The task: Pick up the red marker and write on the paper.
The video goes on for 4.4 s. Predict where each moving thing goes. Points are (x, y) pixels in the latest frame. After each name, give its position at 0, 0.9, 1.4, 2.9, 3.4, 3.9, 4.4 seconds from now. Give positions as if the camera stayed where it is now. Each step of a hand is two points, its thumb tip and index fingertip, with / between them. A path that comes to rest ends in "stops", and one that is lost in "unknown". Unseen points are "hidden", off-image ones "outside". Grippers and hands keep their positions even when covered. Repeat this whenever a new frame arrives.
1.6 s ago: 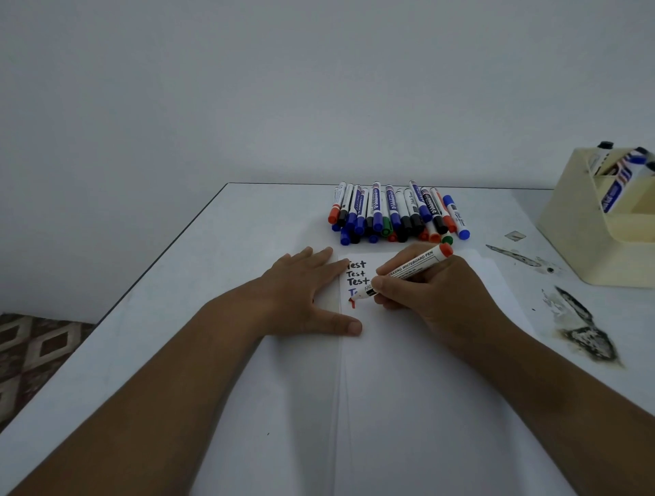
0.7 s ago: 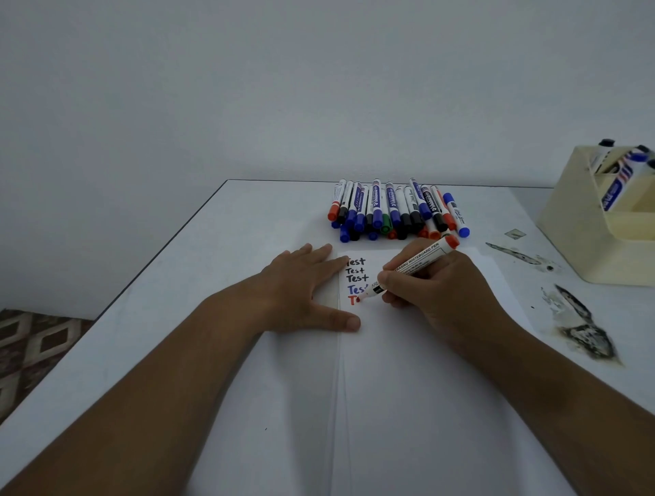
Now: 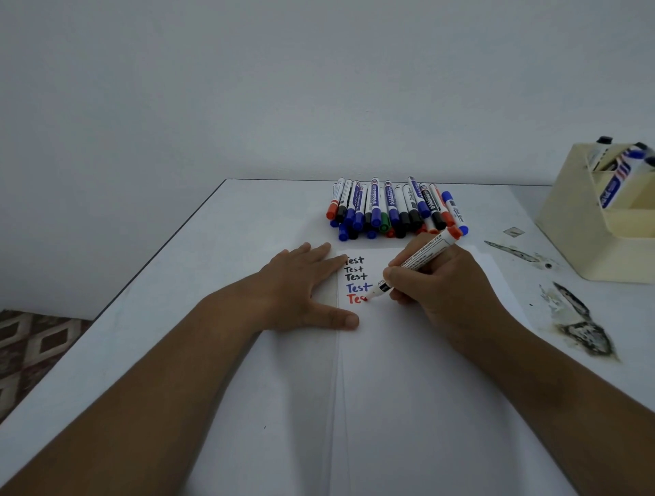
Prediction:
slim red whiteboard marker: (414, 263) (421, 259) (429, 253) (433, 248) (426, 248) (440, 240) (480, 225)
red marker cap: hidden hidden hidden (343, 246) (357, 252) (381, 248) (424, 245)
left hand: (354, 321)/(344, 255) (355, 321)/(344, 254) (357, 322)/(345, 253) (344, 258)/(341, 242) (365, 260)/(362, 246) (371, 274)/(352, 221) (355, 270)/(335, 247)
right hand: (384, 266)/(390, 270) (391, 263)/(394, 266) (400, 256)/(402, 256) (418, 249)/(408, 239) (414, 253)/(405, 240) (427, 235)/(427, 228) (473, 224)/(528, 194)

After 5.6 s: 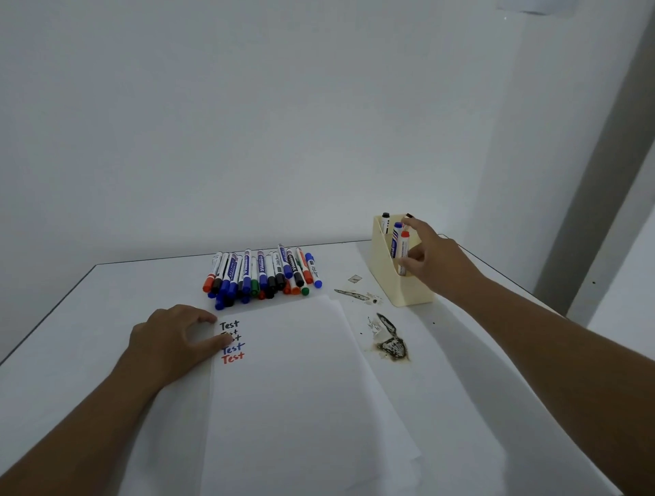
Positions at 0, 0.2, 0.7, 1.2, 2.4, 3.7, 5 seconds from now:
thick red marker with banded neck: (212, 273) (212, 273) (212, 273) (212, 273) (197, 265) (300, 301) (280, 309)
red marker cap: (208, 285) (208, 285) (208, 285) (208, 285) (179, 286) (234, 334) hidden
left hand: (231, 333)/(214, 321) (231, 334)/(214, 320) (236, 334)/(217, 318) (210, 301)/(203, 286) (177, 294)/(179, 291) (275, 342)/(265, 294) (223, 371)/(229, 327)
right hand: (398, 261)/(401, 222) (402, 240)/(419, 214) (278, 311)/(282, 300) (275, 323)/(276, 321) (274, 316)/(277, 311) (305, 281)/(299, 294) (261, 322)/(268, 306)

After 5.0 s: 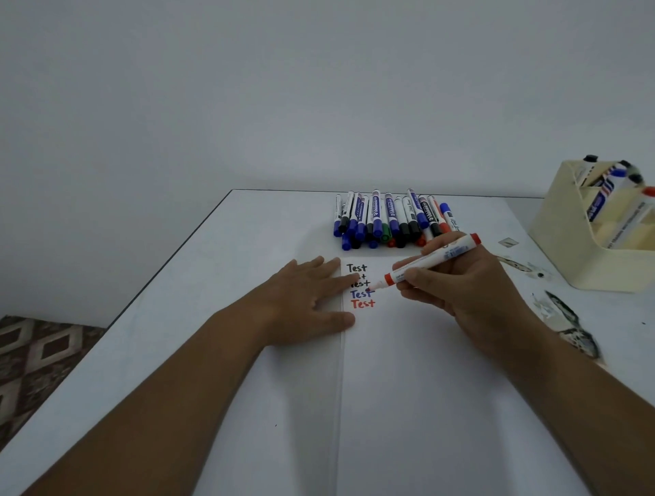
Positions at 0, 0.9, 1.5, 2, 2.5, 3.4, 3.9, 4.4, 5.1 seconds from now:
thick red marker with banded neck: (427, 262) (406, 281) (402, 283) (409, 281) (408, 282) (412, 282) (418, 280) (421, 277) (432, 264)
left hand: (354, 316)/(360, 271) (355, 341)/(358, 271) (356, 343)/(358, 272) (356, 342)/(357, 270) (355, 341)/(358, 271) (356, 342)/(357, 272) (356, 342)/(357, 272) (355, 341)/(358, 271) (298, 278)/(326, 246)
right hand: (408, 272)/(419, 256) (382, 280)/(387, 280) (378, 282)/(384, 281) (386, 281)/(390, 280) (383, 283)/(388, 282) (387, 282)/(393, 282) (393, 279)/(401, 282) (396, 274)/(401, 279) (412, 258)/(411, 261)

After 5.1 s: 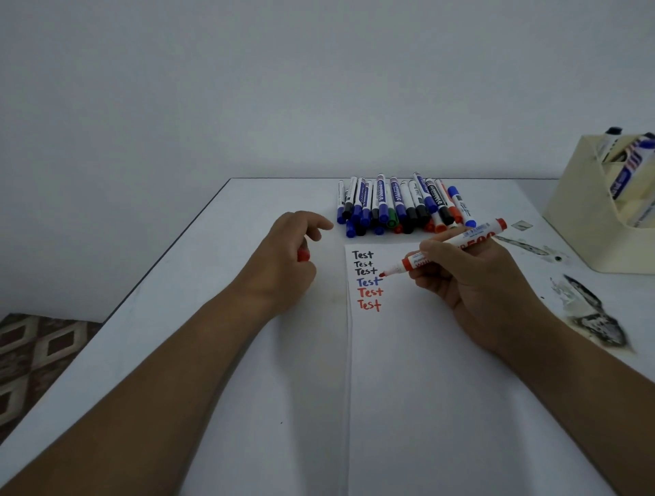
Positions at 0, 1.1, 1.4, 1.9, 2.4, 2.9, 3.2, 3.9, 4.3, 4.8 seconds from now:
thick red marker with banded neck: (445, 248) (427, 246) (427, 246) (415, 251) (432, 239) (489, 206) outside outside outside outside
red marker cap: (303, 255) (330, 233) (345, 244) (350, 252) (375, 236) (438, 233) (590, 159) hidden hidden hidden
left hand: (301, 267)/(330, 231) (331, 232)/(331, 225) (345, 248)/(343, 237) (352, 255)/(348, 251) (383, 284)/(357, 236) (387, 297)/(350, 239) (390, 297)/(354, 238) stops
right hand: (423, 242)/(423, 245) (426, 256)/(422, 236) (431, 256)/(422, 237) (417, 259)/(410, 242) (429, 240)/(431, 226) (501, 198)/(547, 141) outside outside outside/(632, 171) outside/(634, 105)

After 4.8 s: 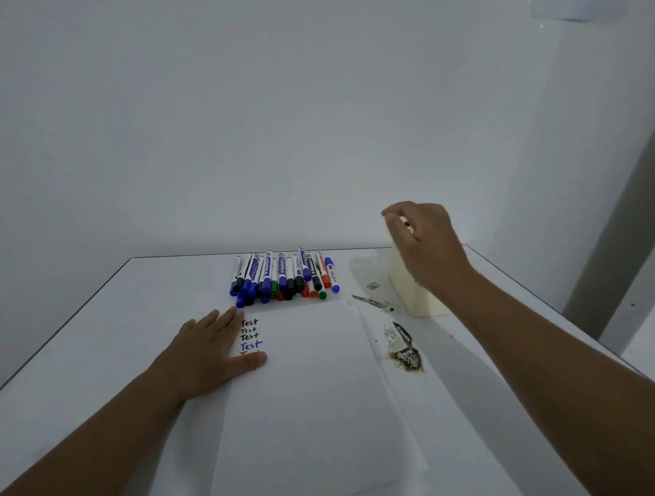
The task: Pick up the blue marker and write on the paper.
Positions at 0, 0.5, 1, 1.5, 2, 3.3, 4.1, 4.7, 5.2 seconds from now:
blue marker with striped barrel: (236, 276) (236, 276) (236, 276) (219, 278) (193, 281) (309, 304) (328, 297) (312, 299) (292, 335)
blue marker cap: (233, 290) (233, 290) (233, 290) (216, 289) (175, 293) hidden hidden hidden hidden
left hand: (261, 355)/(241, 307) (260, 343)/(243, 310) (238, 299)/(223, 273) (239, 301)/(222, 266) (179, 294)/(188, 287) (293, 320)/(285, 303) (208, 330)/(224, 315) (236, 342)/(244, 318) (241, 351)/(241, 315)
right hand: (394, 214)/(382, 222) (293, 320)/(290, 311) (290, 324)/(287, 316) (290, 324)/(287, 316) (293, 322)/(288, 316) (313, 294)/(306, 300) (329, 282)/(323, 290) (281, 322)/(283, 305) (252, 350)/(261, 345)

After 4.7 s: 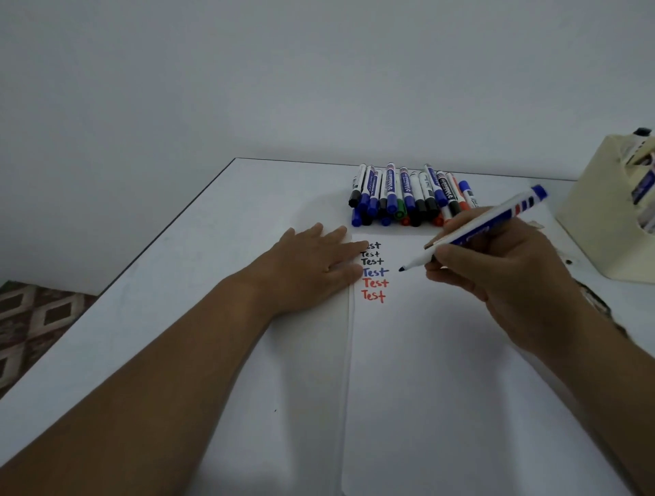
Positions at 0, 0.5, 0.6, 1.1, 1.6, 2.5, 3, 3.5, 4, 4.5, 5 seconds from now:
blue marker with striped barrel: (474, 228) (434, 272) (432, 274) (432, 276) (436, 273) (442, 275) (445, 275) (451, 270) (449, 272) (467, 252) (470, 252)
left hand: (360, 266)/(367, 239) (366, 278)/(362, 235) (366, 278)/(362, 235) (366, 280)/(362, 237) (366, 279)/(362, 237) (367, 280)/(361, 237) (367, 280)/(361, 237) (358, 271)/(363, 237) (359, 270)/(363, 236) (353, 250)/(350, 241) (308, 281)/(323, 268)
right hand: (438, 250)/(443, 229) (395, 281)/(403, 276) (394, 282)/(401, 278) (397, 286)/(400, 278) (395, 280)/(406, 279) (398, 283)/(413, 283) (396, 283)/(411, 283) (406, 273)/(421, 277) (404, 277)/(418, 280) (429, 250)/(433, 253) (432, 251)/(435, 250)

